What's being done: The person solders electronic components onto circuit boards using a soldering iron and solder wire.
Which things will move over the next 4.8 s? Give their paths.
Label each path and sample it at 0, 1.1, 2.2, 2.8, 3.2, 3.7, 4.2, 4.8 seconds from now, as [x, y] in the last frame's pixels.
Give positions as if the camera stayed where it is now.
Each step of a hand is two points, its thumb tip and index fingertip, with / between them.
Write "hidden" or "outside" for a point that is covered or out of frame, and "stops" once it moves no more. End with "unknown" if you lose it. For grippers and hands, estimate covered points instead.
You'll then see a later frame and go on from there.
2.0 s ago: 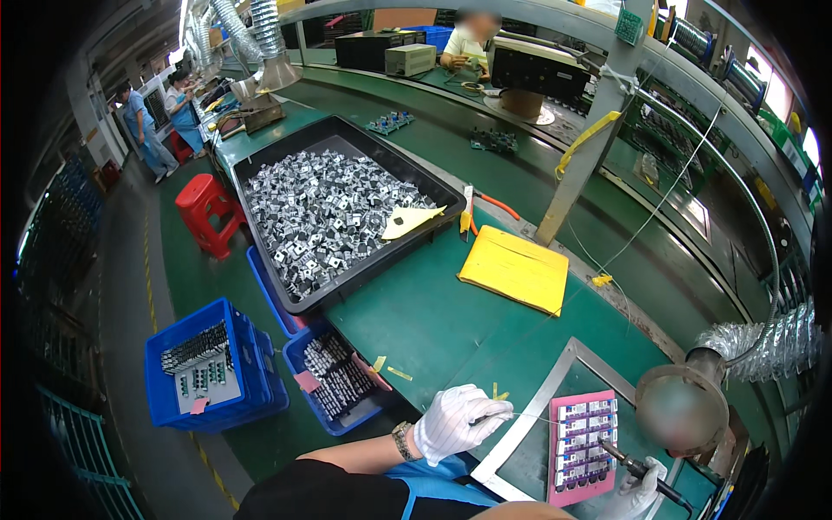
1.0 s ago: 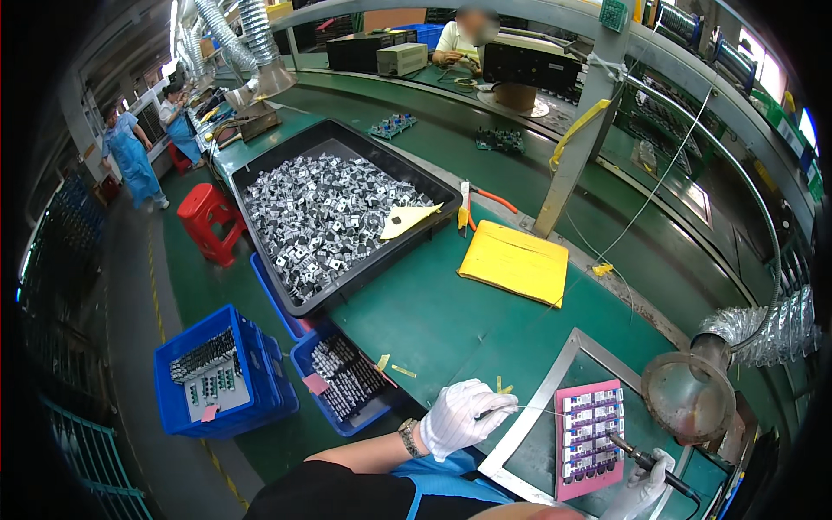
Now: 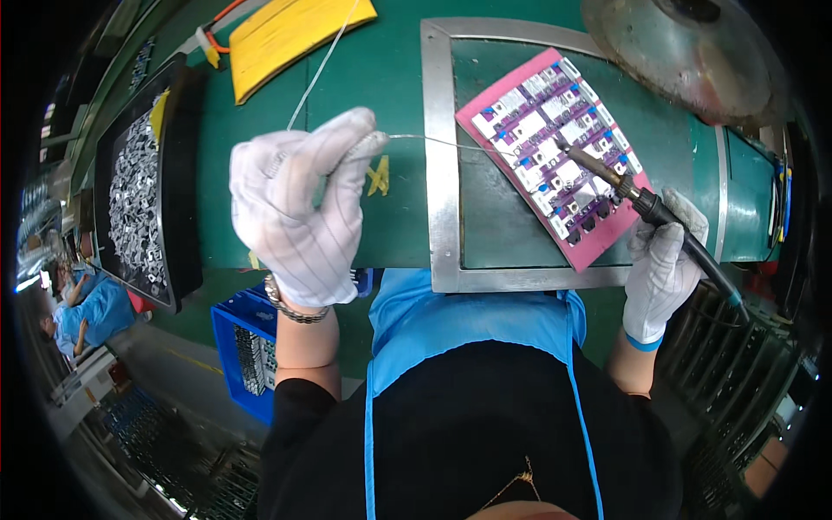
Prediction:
soldering iron: [647, 205] [621, 144] [616, 140] [623, 140] [613, 143] [626, 144] [609, 154] [604, 148]
solder wire: [435, 140] [466, 141] [486, 142] [492, 142] [490, 144] [472, 127] [502, 134] [512, 138]
left hand: [361, 138]/[357, 128] [408, 144]/[412, 120] [426, 157]/[449, 116] [428, 164]/[455, 117] [428, 159]/[449, 116] [418, 136]/[443, 99] [438, 143]/[468, 88] [438, 148]/[487, 92]
right hand: [669, 220]/[668, 189] [635, 130]/[624, 117] [629, 124]/[615, 110] [641, 123]/[628, 108] [631, 143]/[611, 117] [650, 138]/[629, 110] [638, 133]/[621, 120] [638, 124]/[618, 113]

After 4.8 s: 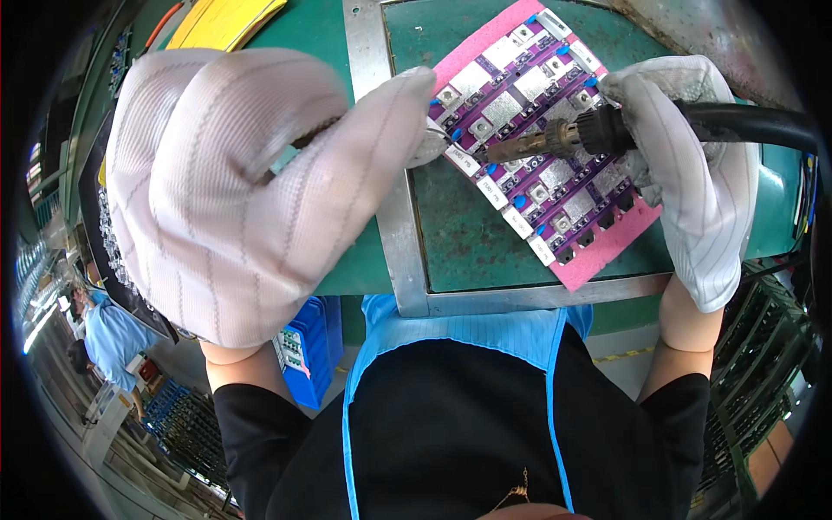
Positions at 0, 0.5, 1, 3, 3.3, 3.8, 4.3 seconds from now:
soldering iron: [608, 130] [611, 127] [609, 129] [605, 128] [599, 132] [616, 138] [641, 133]
solder wire: [452, 143] [461, 151] [467, 151] [420, 144] [439, 151] [416, 130] [408, 132]
left hand: [352, 173]/[398, 84] [356, 175]/[418, 94] [364, 166]/[418, 86] [360, 175]/[359, 119] [368, 172]/[385, 116] [356, 154]/[345, 106] [340, 164]/[329, 110]
right hand: [658, 99]/[628, 79] [658, 89]/[634, 66] [634, 105]/[618, 72] [625, 124]/[613, 81] [653, 126]/[629, 96] [679, 138]/[668, 96] [683, 140]/[682, 96]

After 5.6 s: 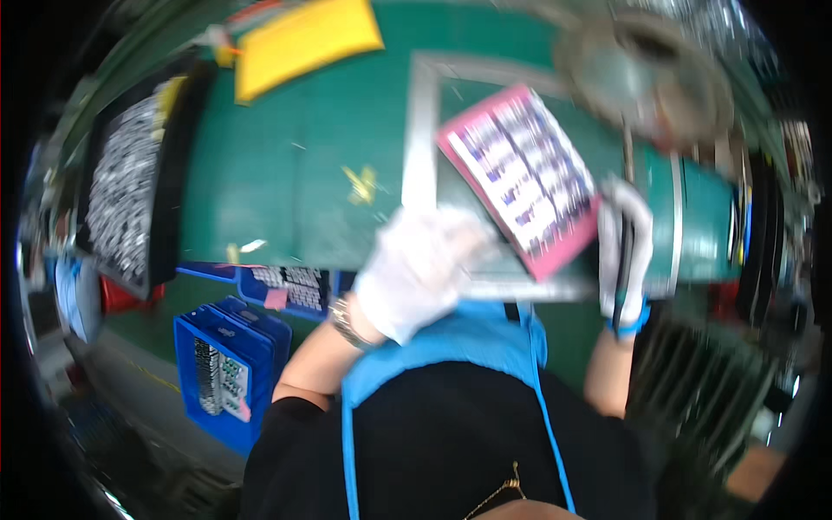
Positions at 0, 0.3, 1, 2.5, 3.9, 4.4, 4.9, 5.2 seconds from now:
soldering iron: [627, 224] [623, 230] [621, 250] [599, 223] [612, 209] [636, 224] [634, 203] [607, 235]
solder wire: hidden outside hidden hidden [457, 177] [450, 78] [488, 56] [498, 57]
purple circuit board panel: [526, 174] [533, 188] [540, 183] [526, 191] [527, 200] [538, 219] [544, 240] [550, 253]
pink foam pad: [523, 182] [534, 198] [543, 192] [528, 192] [519, 193] [520, 231] [522, 249] [522, 258]
left hand: [473, 255]/[484, 238] [483, 229]/[485, 218] [480, 144]/[480, 140] [422, 160]/[438, 160] [428, 173]/[431, 178] [496, 203]/[480, 191] [540, 217]/[525, 204] [540, 225]/[524, 214]
right hand: [604, 213]/[616, 192] [599, 215]/[616, 194] [576, 255]/[614, 231] [550, 272]/[583, 227] [583, 229]/[593, 206] [605, 208]/[625, 180] [579, 233]/[627, 205] [574, 221]/[603, 211]

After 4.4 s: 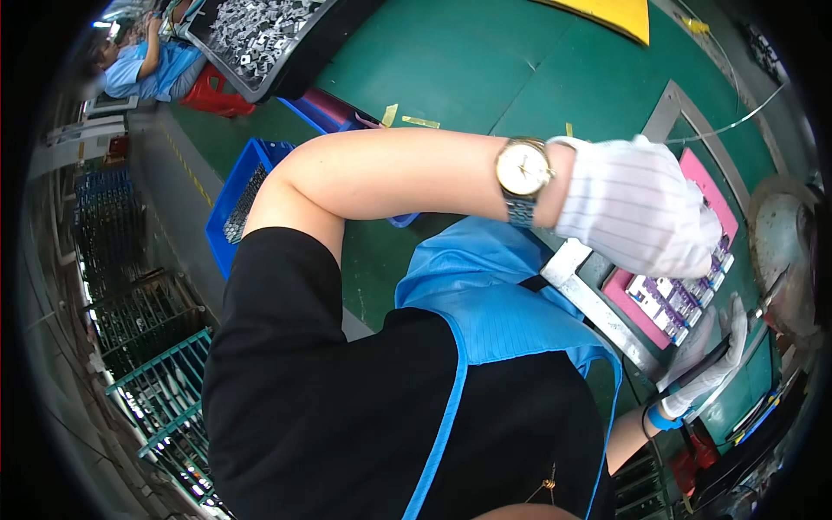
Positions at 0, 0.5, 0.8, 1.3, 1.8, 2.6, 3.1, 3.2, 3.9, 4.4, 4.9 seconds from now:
soldering iron: [725, 344] [744, 334] [708, 338] [736, 338] [716, 333] [705, 311] [709, 303] [708, 304] [712, 312] [710, 300] [738, 420]
solder wire: [715, 131] [751, 146] [761, 158] [651, 168] [659, 208] [668, 235] [685, 238] [687, 123] [679, 237] [677, 228] [663, 211]
purple circuit board panel: [682, 289] [671, 306] [669, 321] [687, 261] stops
pink foam pad: [663, 286] [650, 300] [647, 308] [683, 250] stops
left hand: [680, 258]/[675, 237] [697, 295]/[696, 276] [696, 302]/[694, 286] [607, 147]/[626, 144] [607, 177]/[647, 181] [603, 209]/[664, 213] [637, 223]/[684, 228] [647, 220]/[685, 226] [628, 218]/[665, 209] [624, 200]/[660, 197] [629, 197]/[660, 186]
right hand: [713, 312]/[744, 308] [696, 321]/[739, 331] [693, 307]/[718, 318] [709, 354]/[728, 338] [729, 351]/[730, 331] [715, 313]/[722, 300] [729, 302]/[729, 285] [725, 306]/[725, 289] [727, 317]/[732, 299] [724, 301]/[728, 283] [746, 423]/[754, 414]

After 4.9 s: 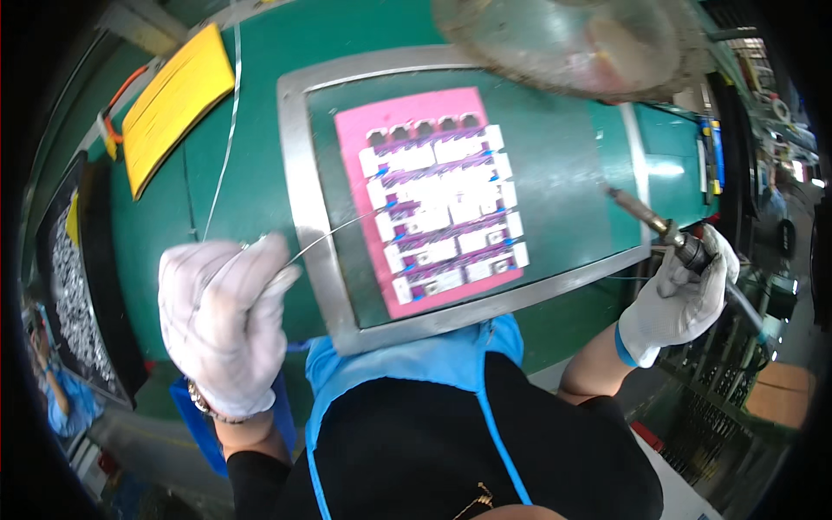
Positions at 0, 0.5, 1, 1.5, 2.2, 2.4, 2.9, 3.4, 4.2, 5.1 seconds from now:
soldering iron: [689, 250] [697, 230] [527, 176] [510, 166] [520, 178] [522, 178] [521, 182] [519, 186] [540, 182] [542, 184]
solder wire: [328, 234] [330, 224] [327, 218] [347, 236] [371, 230] [372, 229] [376, 231] [379, 225] [389, 222] [378, 227]
left hand: [289, 267]/[279, 245] [277, 253]/[271, 228] [280, 269]/[281, 243] [297, 270]/[293, 243] [318, 271]/[333, 233] [320, 272]/[339, 235] [325, 276]/[346, 229] [334, 260]/[350, 225] [341, 263]/[362, 225] [335, 257]/[346, 239]
right hand: [703, 241]/[705, 224] [711, 239]/[699, 206] [553, 173]/[544, 144] [528, 176]/[522, 138] [539, 173]/[522, 145] [546, 168]/[531, 144] [540, 165]/[528, 141] [542, 166]/[526, 147] [565, 168]/[548, 150] [547, 192]/[547, 156]

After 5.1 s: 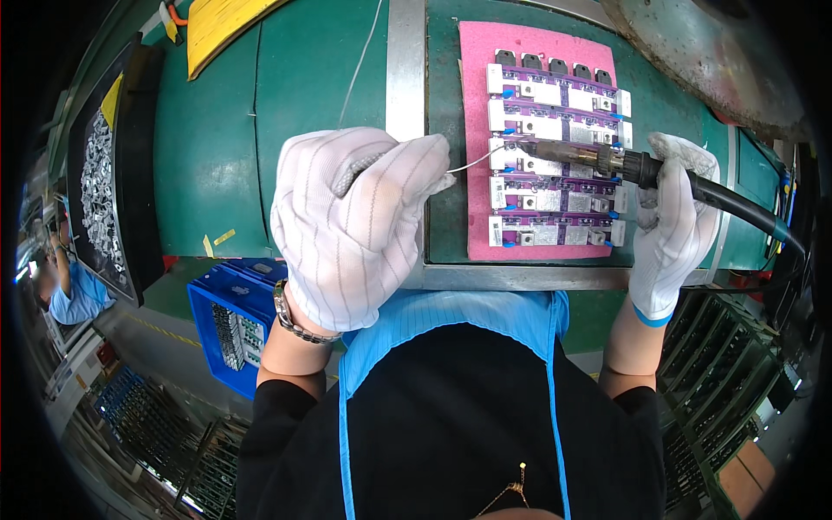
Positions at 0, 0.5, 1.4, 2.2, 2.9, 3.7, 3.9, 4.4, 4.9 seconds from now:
soldering iron: [645, 170] [663, 191] [658, 217] [636, 224] [638, 226] [631, 233] [653, 240] [636, 237] [651, 242]
solder wire: [481, 159] [497, 167] [494, 156] [514, 156] [522, 158] [517, 158] [530, 161] [541, 158] [539, 142]
left hand: [419, 181]/[442, 162] [420, 195]/[453, 160] [426, 173]/[461, 143] [442, 168]/[484, 140] [449, 176]/[488, 148] [455, 167]/[484, 141] [453, 170]/[492, 142] [473, 165]/[518, 141] [465, 142]/[498, 126]
right hand: [646, 180]/[658, 143] [684, 183]/[685, 164] [674, 212]/[677, 195] [648, 228]/[659, 212] [652, 232]/[660, 218] [648, 244]/[661, 228] [664, 250]/[674, 234] [650, 244]/[661, 230] [669, 250]/[677, 240]

